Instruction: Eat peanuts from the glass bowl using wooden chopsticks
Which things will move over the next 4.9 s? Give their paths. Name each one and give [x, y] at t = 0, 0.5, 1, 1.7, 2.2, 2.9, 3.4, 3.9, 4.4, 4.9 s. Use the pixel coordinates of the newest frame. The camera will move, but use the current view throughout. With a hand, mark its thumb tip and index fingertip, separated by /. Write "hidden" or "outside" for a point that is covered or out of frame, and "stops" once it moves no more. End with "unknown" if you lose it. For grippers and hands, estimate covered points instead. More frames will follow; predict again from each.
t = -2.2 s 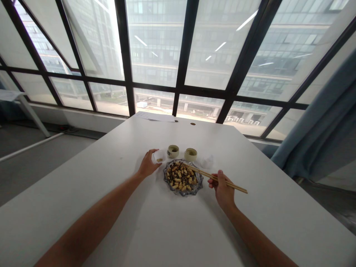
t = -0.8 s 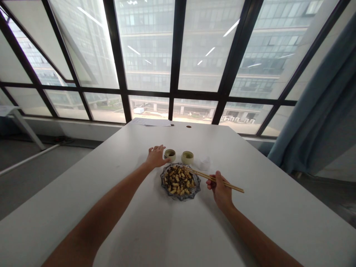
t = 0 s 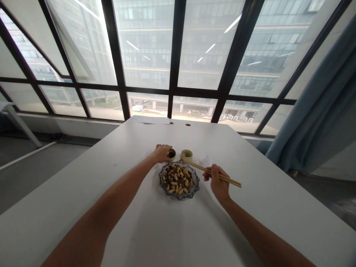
pair of wooden chopsticks: [212, 172] [200, 158] [206, 178] [203, 183] [212, 177] [207, 178] [207, 182] [209, 180] [206, 181] [201, 188]
left hand: [170, 160]/[173, 148] [170, 159]/[172, 145] [164, 155]/[160, 146] [156, 163]/[148, 153] stops
right hand: [213, 164]/[207, 170] [199, 151]/[194, 158] [202, 167]/[202, 179] [204, 172]/[200, 183] [216, 167]/[208, 174] [204, 172]/[201, 179] [203, 171]/[201, 183] [206, 171]/[202, 181] [203, 174]/[201, 184] [192, 181]/[195, 189]

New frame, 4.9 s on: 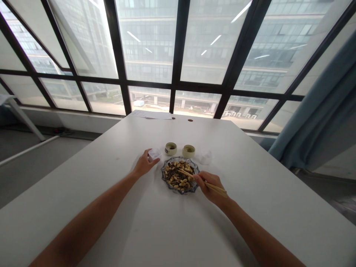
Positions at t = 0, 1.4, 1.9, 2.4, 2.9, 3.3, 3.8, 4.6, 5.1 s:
pair of wooden chopsticks: [204, 182] [214, 182] [210, 180] [217, 173] [215, 171] [224, 167] [218, 171] [229, 168] [207, 171]
left hand: [158, 159]/[152, 149] [158, 160]/[154, 148] [158, 159]/[152, 148] [169, 153]/[165, 140] [170, 156]/[174, 145] [184, 150]/[180, 138] [189, 158]/[195, 144] [190, 153]/[191, 144] [161, 148]/[161, 143]
right hand: [195, 176]/[197, 184] [213, 173]/[205, 179] [211, 172]/[203, 178] [220, 164]/[211, 170] [222, 163]/[213, 170] [232, 161]/[221, 165] [216, 167]/[212, 170] [231, 155]/[219, 167] [206, 163]/[202, 172]

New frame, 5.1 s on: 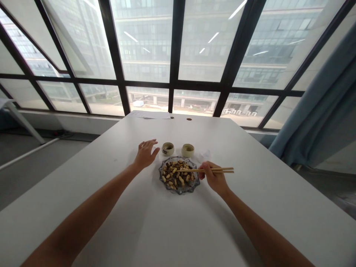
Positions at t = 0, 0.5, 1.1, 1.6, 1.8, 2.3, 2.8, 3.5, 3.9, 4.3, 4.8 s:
pair of wooden chopsticks: [205, 171] [204, 174] [207, 174] [205, 178] [208, 175] [208, 175] [207, 174] [206, 177] [207, 176] [208, 172] [208, 170]
left hand: [159, 148]/[159, 143] [158, 157]/[147, 145] [158, 158]/[150, 148] stops
right hand: [203, 162]/[200, 172] [205, 161]/[203, 174] [205, 166]/[201, 176] [198, 170]/[201, 183] [203, 168]/[202, 179] [203, 166]/[201, 176] [204, 165]/[200, 175] [199, 170]/[201, 182] [201, 168]/[200, 178] [210, 162]/[204, 172] [220, 161]/[210, 170]

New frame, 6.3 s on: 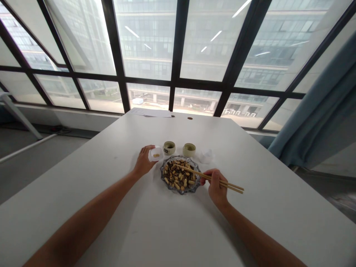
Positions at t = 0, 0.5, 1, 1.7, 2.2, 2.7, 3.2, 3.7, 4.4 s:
pair of wooden chopsticks: [209, 177] [210, 176] [210, 181] [204, 162] [223, 162] [219, 165] [226, 158] [206, 165] [212, 173]
left hand: [158, 159]/[155, 148] [153, 155]/[143, 145] [172, 153]/[170, 137] [170, 155]/[174, 142] [189, 151]/[188, 139] [188, 157]/[195, 142] [189, 153]/[191, 140] [161, 148]/[159, 141] [155, 156]/[146, 145]
right hand: [216, 171]/[205, 176] [217, 168]/[206, 174] [212, 175]/[204, 180] [203, 157]/[197, 162] [226, 155]/[216, 160] [217, 158]/[211, 163] [228, 146]/[217, 159] [202, 156]/[199, 167] [211, 161]/[207, 173]

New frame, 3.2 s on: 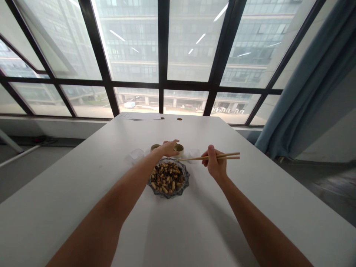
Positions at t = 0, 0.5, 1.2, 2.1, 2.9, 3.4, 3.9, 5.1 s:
pair of wooden chopsticks: [210, 157] [191, 166] [197, 173] [194, 175] [193, 176] [193, 173] [193, 169] [198, 170]
left hand: [178, 154]/[180, 141] [148, 152]/[147, 145] [144, 161]/[134, 150] [143, 162]/[135, 151] [143, 162]/[135, 151] [143, 162]/[135, 151] [143, 163]/[138, 151] [142, 161]/[139, 150]
right hand: [210, 145]/[202, 158] [186, 157]/[186, 168] [196, 161]/[194, 173] [189, 167]/[188, 177] [190, 168]/[188, 178] [193, 163]/[189, 173] [200, 158]/[194, 168] [204, 159]/[196, 168]

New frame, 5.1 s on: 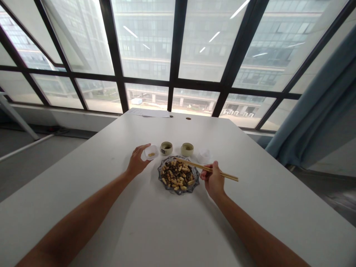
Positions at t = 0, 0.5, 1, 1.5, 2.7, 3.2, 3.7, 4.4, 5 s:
pair of wooden chopsticks: [209, 170] [209, 170] [206, 168] [208, 168] [211, 169] [222, 163] [220, 166] [219, 167] [208, 165]
left hand: [153, 157]/[150, 146] [153, 158]/[146, 147] [153, 157]/[146, 145] [154, 157]/[146, 145] [167, 156]/[171, 142] [187, 152]/[184, 139] [186, 157]/[191, 146] [187, 152]/[189, 141] [151, 151]/[143, 141]
right hand: [217, 160]/[207, 168] [213, 159]/[206, 167] [207, 159]/[204, 167] [210, 158]/[206, 166] [213, 161]/[206, 167] [229, 156]/[219, 160] [223, 159]/[214, 163] [222, 150]/[214, 166] [211, 156]/[204, 164]

